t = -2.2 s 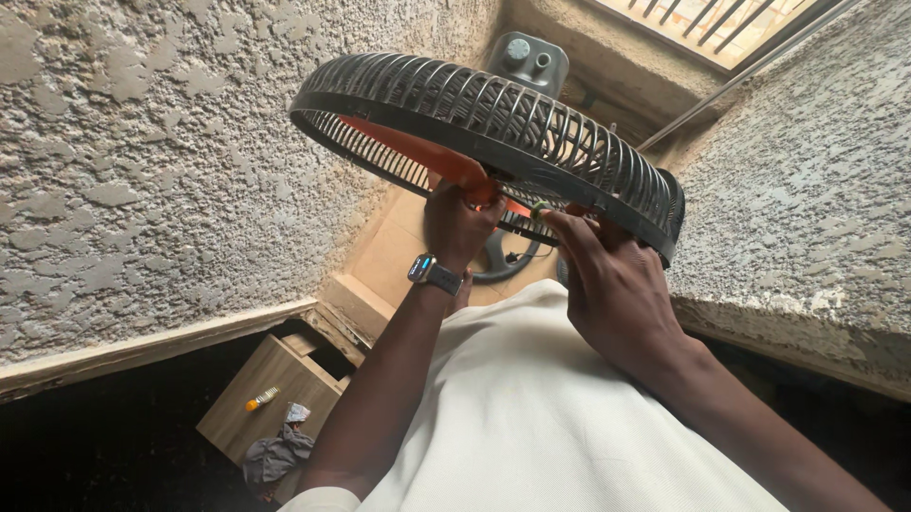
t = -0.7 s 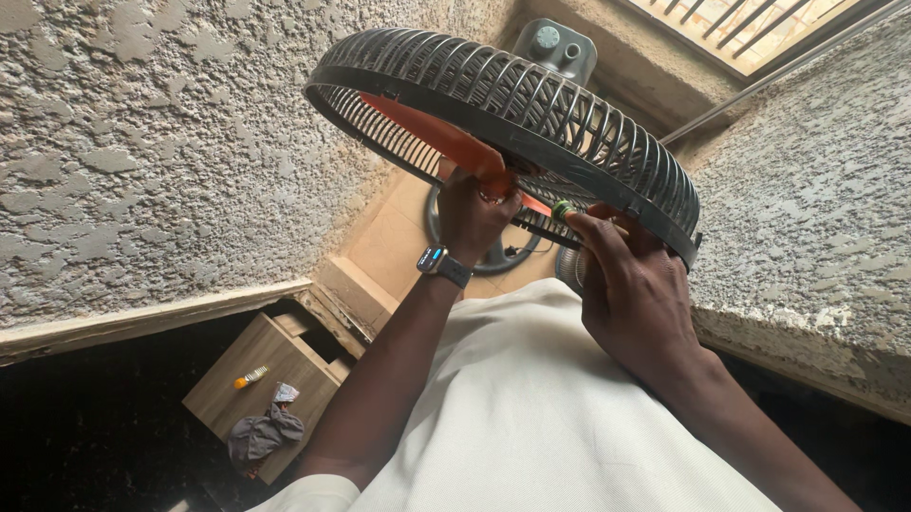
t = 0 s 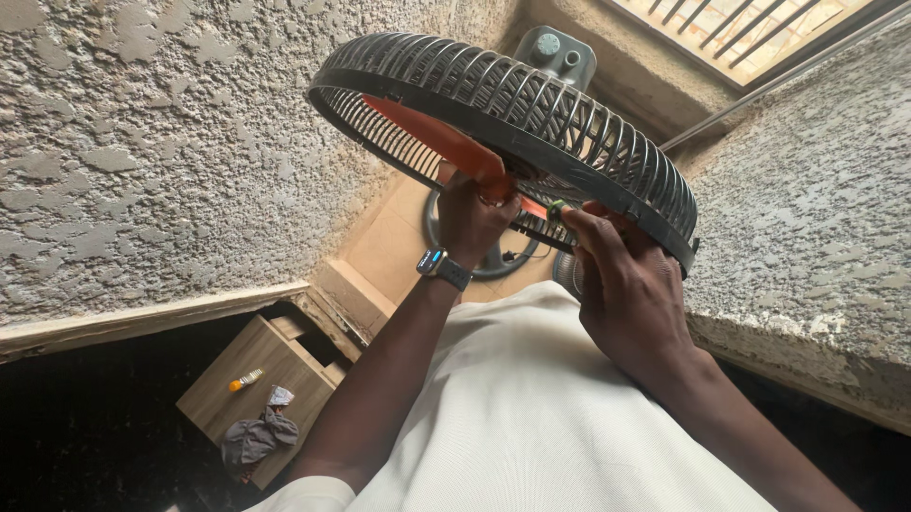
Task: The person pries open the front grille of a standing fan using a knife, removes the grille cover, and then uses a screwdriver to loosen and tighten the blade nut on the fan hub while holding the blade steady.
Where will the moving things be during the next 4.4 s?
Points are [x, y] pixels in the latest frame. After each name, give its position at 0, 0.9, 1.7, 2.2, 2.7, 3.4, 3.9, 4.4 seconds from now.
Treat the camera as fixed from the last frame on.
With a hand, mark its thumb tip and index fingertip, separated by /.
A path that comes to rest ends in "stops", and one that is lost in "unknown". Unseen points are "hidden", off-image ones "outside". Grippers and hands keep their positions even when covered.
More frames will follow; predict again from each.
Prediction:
right hand: [582, 252]/[568, 212] [579, 250]/[571, 206] [569, 262]/[554, 220] [582, 260]/[577, 225] [565, 246]/[576, 213] [566, 243]/[586, 218] [567, 251]/[575, 223] [575, 258]/[583, 222]

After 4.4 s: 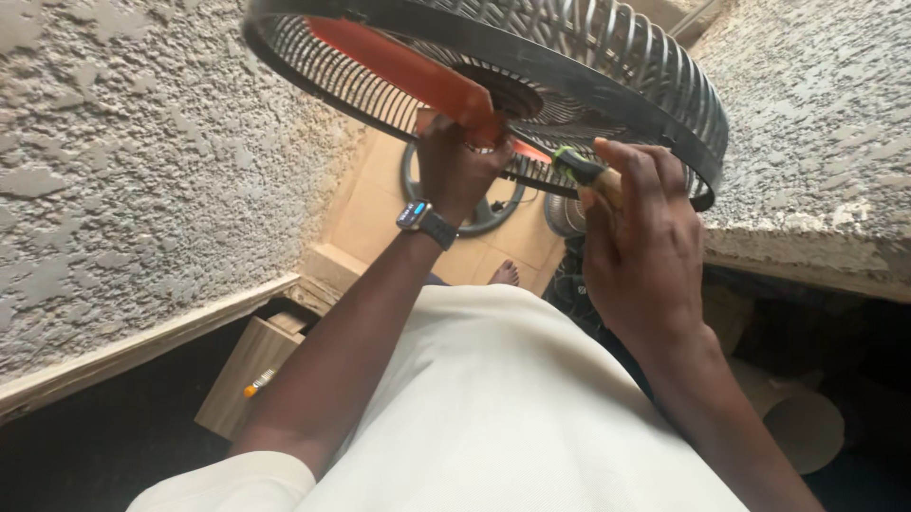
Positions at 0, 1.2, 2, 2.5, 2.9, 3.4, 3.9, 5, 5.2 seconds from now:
right hand: [595, 193]/[600, 150] [591, 198]/[595, 163] [594, 191]/[586, 155] [591, 197]/[595, 154] [593, 218]/[573, 174] [592, 215]/[581, 179] [587, 211]/[579, 186] [586, 197]/[584, 161] [585, 186]/[583, 156]

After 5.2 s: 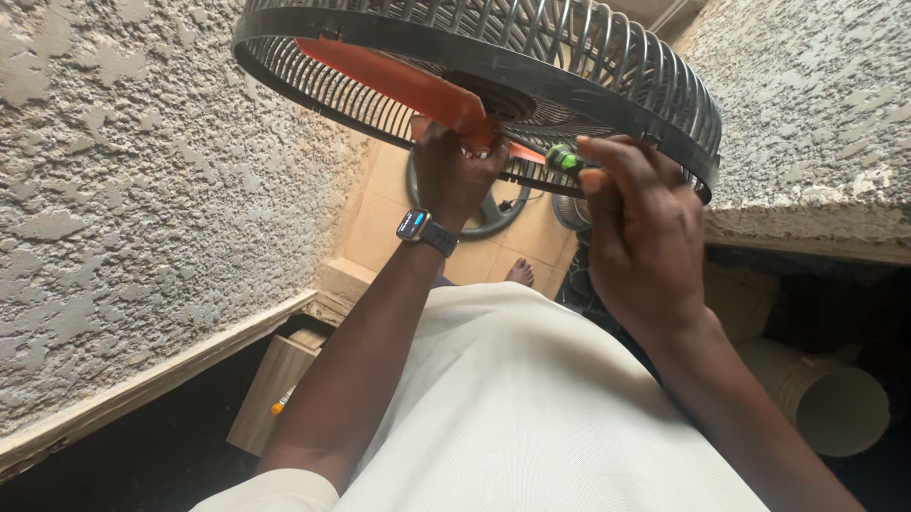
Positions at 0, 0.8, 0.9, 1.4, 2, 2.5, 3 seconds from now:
right hand: [588, 179]/[583, 149] [591, 198]/[576, 168] [597, 197]/[573, 166] [583, 205]/[579, 163] [586, 192]/[587, 148] [597, 191]/[585, 148] [590, 201]/[582, 150]

